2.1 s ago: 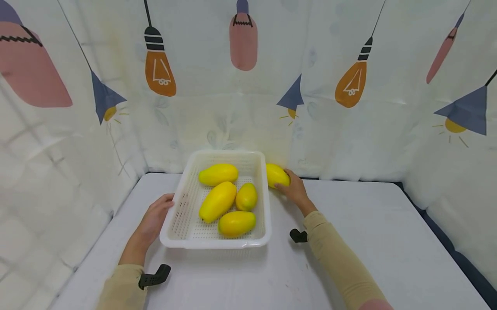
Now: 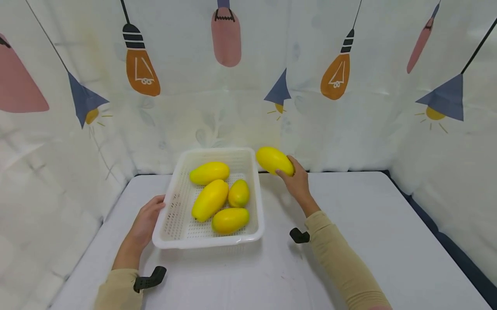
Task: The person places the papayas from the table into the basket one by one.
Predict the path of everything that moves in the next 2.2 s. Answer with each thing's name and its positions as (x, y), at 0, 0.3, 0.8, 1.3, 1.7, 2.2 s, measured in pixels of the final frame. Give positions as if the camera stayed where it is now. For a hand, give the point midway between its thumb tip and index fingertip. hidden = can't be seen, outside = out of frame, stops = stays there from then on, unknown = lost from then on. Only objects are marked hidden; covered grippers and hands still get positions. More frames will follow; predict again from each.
yellow papaya: (275, 161) (273, 158) (263, 157) (258, 158) (253, 158) (249, 162)
right hand: (275, 163) (273, 161) (264, 159) (258, 159) (254, 159) (250, 158)

